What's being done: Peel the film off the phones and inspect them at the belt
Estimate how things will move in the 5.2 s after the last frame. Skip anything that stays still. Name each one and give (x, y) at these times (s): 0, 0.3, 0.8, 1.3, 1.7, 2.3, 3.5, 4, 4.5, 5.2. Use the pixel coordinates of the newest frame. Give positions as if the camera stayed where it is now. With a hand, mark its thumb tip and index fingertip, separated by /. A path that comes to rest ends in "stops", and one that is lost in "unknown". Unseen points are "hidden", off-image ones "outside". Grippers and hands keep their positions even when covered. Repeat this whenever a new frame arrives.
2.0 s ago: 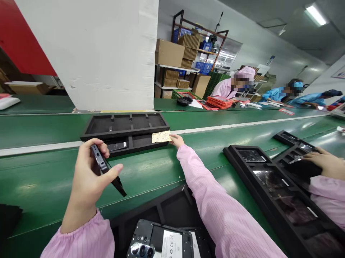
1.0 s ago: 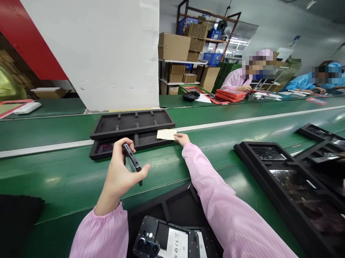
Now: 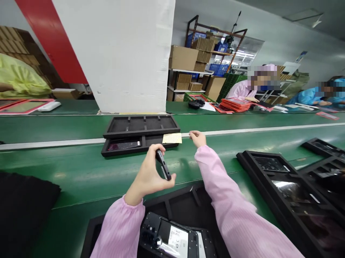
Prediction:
black phone with exposed back: (163, 165) (193, 201) (208, 219) (208, 218) (212, 219) (212, 221) (212, 218) (211, 218) (211, 214) (220, 222)
left hand: (171, 173)/(164, 152) (194, 215)/(198, 183) (210, 241)/(224, 203) (213, 245)/(224, 203) (214, 244)/(228, 200) (210, 237)/(229, 199) (215, 236)/(226, 197) (212, 236)/(225, 194) (212, 234)/(222, 192) (221, 227)/(236, 203)
right hand: (188, 131)/(188, 132) (207, 165)/(207, 167) (229, 204)/(228, 206) (231, 204)/(231, 207) (224, 213)/(227, 219) (221, 210)/(216, 207) (224, 210)/(223, 216) (226, 205)/(223, 210) (224, 207)/(221, 212) (222, 209)/(232, 207)

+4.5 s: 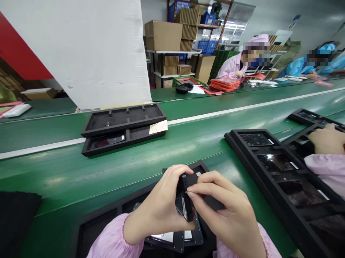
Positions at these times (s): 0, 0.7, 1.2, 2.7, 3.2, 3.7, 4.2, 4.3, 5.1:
black phone with exposed back: (185, 198) (191, 205) (180, 202) outside (67, 156) (166, 180) (169, 187) (170, 187) (174, 203)
black phone with exposed back: (108, 141) (108, 141) (108, 141) (102, 138) (120, 134) (171, 186) (173, 194) (175, 192) (176, 208)
left hand: (188, 216)/(195, 174) (195, 208)/(205, 184) (188, 219)/(194, 173) unknown
right hand: (194, 189)/(189, 195) (195, 191)/(202, 188) (190, 194)/(194, 192) (114, 138)/(115, 135) (134, 119)/(137, 118) (186, 166)/(179, 149) (175, 216)/(175, 164) (171, 228)/(181, 152) (160, 199)/(156, 170)

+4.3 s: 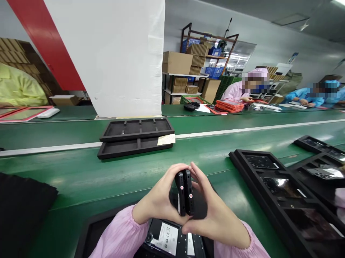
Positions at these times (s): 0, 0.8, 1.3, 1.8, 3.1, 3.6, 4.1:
black phone with exposed back: (181, 193) (185, 205) (186, 206) (190, 208) (184, 204) (187, 206) (188, 209)
black phone with exposed back: (189, 192) (190, 203) (192, 204) (197, 206) (191, 202) (193, 205) (194, 206)
left hand: (193, 220)/(188, 167) outside/(180, 163) outside/(186, 165) (211, 243)/(190, 166) (205, 230)/(195, 177) outside/(194, 176) outside/(196, 179)
right hand: (180, 230)/(191, 164) (171, 204)/(170, 177) (174, 205)/(171, 185) (175, 213)/(171, 194) (175, 215)/(177, 171) (176, 203)/(177, 175) (177, 203)/(176, 175)

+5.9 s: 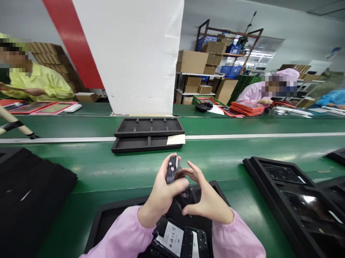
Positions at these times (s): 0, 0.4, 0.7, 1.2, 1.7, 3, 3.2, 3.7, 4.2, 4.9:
black phone with exposed back: (172, 172) (151, 153) (130, 137) (128, 144) (128, 144) (132, 149) (131, 147) (132, 147) (131, 151) (129, 149)
black phone with exposed back: (180, 176) (160, 147) (138, 133) (138, 142) (138, 127) (143, 134) (133, 138) (134, 138) (134, 142) (132, 141)
right hand: (180, 211)/(187, 165) (156, 147)/(159, 152) (138, 131)/(139, 129) (135, 140)/(135, 138) (136, 127)/(138, 125) (148, 134)/(147, 132) (136, 135)/(137, 134) (136, 137)/(136, 137) (136, 139)/(134, 136) (138, 140)/(134, 133)

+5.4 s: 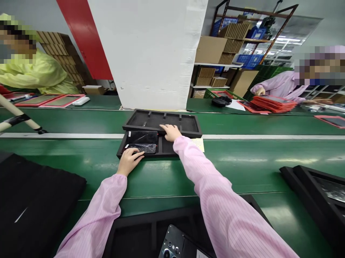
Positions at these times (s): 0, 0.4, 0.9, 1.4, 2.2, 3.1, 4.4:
black phone with screen film: hidden hidden hidden outside outside (141, 139) (137, 144)
yellow sticker sheet: (198, 145) (198, 145) (198, 145) (198, 145) (198, 145) (198, 145) (191, 142)
black foam compartment tray: (163, 122) (164, 113) (168, 121) (160, 122) stops
left hand: (143, 156)/(143, 153) (145, 156)/(147, 150) (147, 156)/(146, 153) (142, 158)/(142, 155) (142, 155)/(143, 153) (139, 142)/(143, 144) (140, 147)/(139, 148)
right hand: (164, 135)/(160, 127) (172, 129)/(171, 124) (174, 132)/(171, 124) (303, 196)/(303, 200) outside (144, 147)/(145, 150) (200, 137)/(200, 138)

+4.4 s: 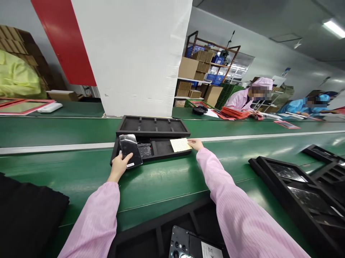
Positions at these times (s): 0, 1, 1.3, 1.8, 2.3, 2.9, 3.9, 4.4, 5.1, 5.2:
black phone with screen film: (130, 150) (129, 150) (130, 146) (155, 157) (149, 163) (150, 164) (131, 152) (129, 134) (137, 135) (137, 136)
black foam compartment tray: (153, 126) (153, 126) (153, 126) (153, 126) (153, 126) (153, 126) (156, 126) (159, 118) (163, 118) (160, 120)
left hand: (133, 154)/(131, 154) (129, 154)/(128, 153) (131, 149)/(131, 148) (151, 155)/(155, 159) (146, 160)/(153, 161) (146, 163)/(155, 166) (133, 151)/(137, 154) (134, 133)/(135, 135) (143, 130)/(142, 132) (144, 131)/(142, 132)
right hand: (188, 140)/(188, 141) (188, 142)/(188, 143) (190, 140)/(189, 142) (181, 139)/(180, 136) (165, 161)/(165, 161) (164, 165)/(162, 167) (166, 132)/(166, 130) (174, 131)/(173, 126) (176, 133)/(174, 129) (174, 135)/(172, 129)

